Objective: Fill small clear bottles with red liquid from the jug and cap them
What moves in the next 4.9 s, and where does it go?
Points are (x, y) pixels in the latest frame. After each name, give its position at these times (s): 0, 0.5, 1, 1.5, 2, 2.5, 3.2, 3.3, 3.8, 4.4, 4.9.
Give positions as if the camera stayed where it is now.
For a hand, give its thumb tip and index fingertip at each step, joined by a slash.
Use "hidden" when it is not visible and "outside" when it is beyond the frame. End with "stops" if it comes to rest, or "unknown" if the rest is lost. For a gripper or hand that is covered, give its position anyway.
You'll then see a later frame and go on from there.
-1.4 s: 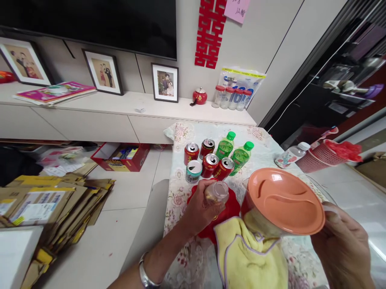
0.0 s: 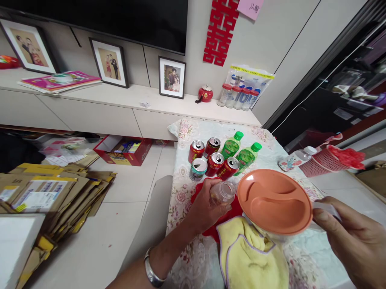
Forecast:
right hand: (307, 209)/(310, 218) (310, 208)/(312, 214) (309, 209)/(313, 216) (312, 209)/(315, 214) (310, 208)/(316, 215) (311, 209)/(315, 215) (311, 207)/(315, 213) (311, 207)/(315, 213) (311, 207)/(315, 211) (311, 207)/(314, 210) (312, 208)/(317, 212)

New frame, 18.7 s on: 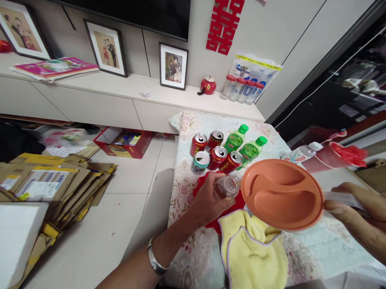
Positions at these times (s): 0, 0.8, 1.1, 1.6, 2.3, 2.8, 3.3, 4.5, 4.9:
right hand: (321, 205)/(329, 205) (321, 205)/(327, 202) (321, 205)/(327, 203) (322, 204)/(327, 202) (320, 205)/(327, 203) (322, 205)/(328, 203) (322, 205)/(326, 201) (321, 205)/(324, 199) (321, 206)/(324, 198)

